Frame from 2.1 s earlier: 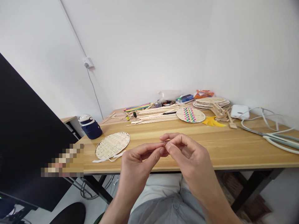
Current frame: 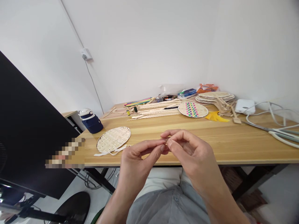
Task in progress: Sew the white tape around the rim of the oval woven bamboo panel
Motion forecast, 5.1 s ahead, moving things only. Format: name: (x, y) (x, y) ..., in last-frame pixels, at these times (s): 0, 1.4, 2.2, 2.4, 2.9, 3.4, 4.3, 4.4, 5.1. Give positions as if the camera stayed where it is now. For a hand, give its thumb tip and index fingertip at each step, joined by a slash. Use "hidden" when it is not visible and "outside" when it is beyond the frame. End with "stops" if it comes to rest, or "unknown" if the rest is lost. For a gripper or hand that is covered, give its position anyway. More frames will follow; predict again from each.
thin sewing thread: (165, 143) (165, 145) (165, 146) (165, 146) (161, 144) (158, 140) (160, 143) (160, 143) (157, 139)
left hand: (166, 146)/(168, 143) (165, 148)/(168, 144) (165, 150)/(168, 147) (164, 150)/(168, 147) (162, 149)/(165, 144) (157, 142)/(160, 140) (157, 148)/(165, 147) (157, 148)/(165, 147) (154, 140)/(156, 138)
right hand: (168, 140)/(169, 148) (167, 143)/(169, 150) (166, 144)/(169, 152) (165, 143)/(168, 150) (164, 139)/(165, 147) (168, 135)/(167, 141) (162, 142)/(162, 147) (161, 142)/(161, 147) (166, 135)/(167, 140)

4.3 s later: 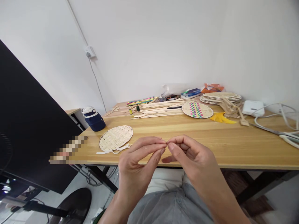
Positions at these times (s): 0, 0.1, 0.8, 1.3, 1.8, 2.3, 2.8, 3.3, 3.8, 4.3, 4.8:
sewing needle: (167, 144) (167, 144) (169, 139) (160, 135) (161, 136) (161, 136) (161, 136) (160, 135) (113, 110) (95, 120) (95, 120)
thin sewing thread: (165, 144) (166, 144) (162, 140) (158, 137) (159, 137) (159, 138) (159, 139) (158, 137) (117, 113) (99, 123) (100, 123)
left hand: (162, 150)/(171, 149) (162, 150)/(171, 149) (159, 141)/(161, 139) (160, 139)/(160, 136) (160, 140)/(161, 136) (161, 141)/(162, 137) (160, 141)/(162, 138) (159, 140)/(161, 137) (116, 113)/(123, 111) (99, 122)/(104, 118) (100, 123)/(104, 118)
right hand: (168, 143)/(167, 149) (167, 143)/(166, 148) (172, 137)/(173, 141) (163, 134)/(163, 141) (164, 136)/(164, 143) (163, 136)/(163, 142) (164, 137)/(165, 143) (161, 134)/(162, 141) (111, 105)/(118, 112) (93, 116)/(99, 122) (93, 118)/(98, 124)

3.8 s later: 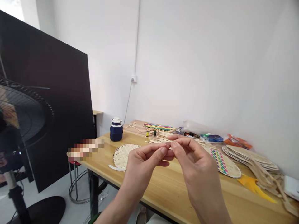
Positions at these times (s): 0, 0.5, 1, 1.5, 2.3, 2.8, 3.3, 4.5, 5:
sewing needle: (171, 145) (153, 146) (152, 147) (152, 147) (152, 148) (152, 148) (152, 148) (168, 168) (183, 183)
thin sewing thread: (168, 147) (151, 148) (151, 149) (151, 149) (151, 150) (151, 151) (151, 151) (166, 170) (180, 185)
left hand: (169, 147)/(173, 146) (152, 149)/(156, 146) (152, 149)/(155, 146) (151, 150)/(154, 147) (151, 151)/(154, 149) (151, 151)/(154, 149) (152, 151)/(154, 148) (168, 170)/(170, 167) (182, 189)/(182, 186)
right hand: (172, 141)/(172, 148) (153, 144)/(155, 149) (152, 145)/(153, 150) (154, 145)/(154, 150) (153, 146)/(153, 152) (153, 146)/(153, 151) (153, 146)/(153, 151) (171, 165)/(169, 169) (186, 183)/(184, 187)

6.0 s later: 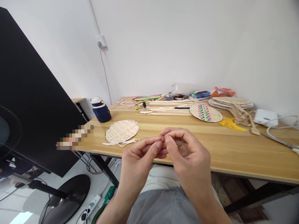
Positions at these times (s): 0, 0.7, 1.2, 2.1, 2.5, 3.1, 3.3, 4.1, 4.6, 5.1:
sewing needle: (164, 138) (165, 138) (164, 138) (181, 131) (188, 131) (183, 129) (178, 130) (176, 130) stops
thin sewing thread: (162, 140) (162, 141) (162, 141) (149, 133) (150, 134) (151, 136) stops
left hand: (165, 142)/(166, 139) (165, 143)/(166, 140) (164, 143)/(166, 140) (149, 134)/(151, 132) (149, 137)/(152, 135) (150, 137)/(153, 138) stops
right hand: (166, 137)/(166, 140) (166, 137)/(166, 141) (165, 138)/(165, 142) (181, 125)/(184, 128) (188, 125)/(190, 128) (180, 125)/(183, 127) (176, 127)/(178, 129) (176, 127)/(177, 130) stops

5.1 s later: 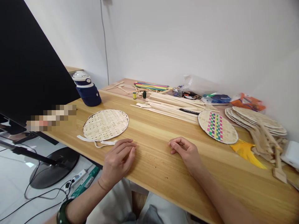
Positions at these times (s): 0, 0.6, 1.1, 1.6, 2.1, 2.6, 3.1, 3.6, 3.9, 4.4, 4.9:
sewing needle: (170, 145) (171, 143) (170, 143) (171, 144) (169, 139) (171, 124) (172, 125) (173, 121) (174, 119) (173, 124) (173, 123)
thin sewing thread: (136, 146) (134, 146) (135, 146) (136, 148) (154, 137) (169, 125) (170, 127) (169, 124) (169, 122) (171, 125) (172, 125)
left hand: (133, 148)/(138, 149) (134, 148)/(138, 151) (134, 148)/(138, 151) (135, 148)/(139, 150) (151, 139)/(156, 138) (172, 124)/(173, 128) (173, 128)/(173, 132) (172, 123)/(171, 127) (170, 120)/(170, 123) (174, 126)/(174, 126) (173, 126)/(174, 126)
right hand: (171, 141)/(171, 145) (172, 142)/(173, 144) (171, 142)/(172, 145) (172, 141)/(172, 145) (168, 134)/(169, 140) (173, 122)/(172, 127) (174, 123)/(173, 127) (220, 90)/(221, 91) (177, 116)/(176, 120) (175, 122)/(173, 126) (175, 123)/(174, 126)

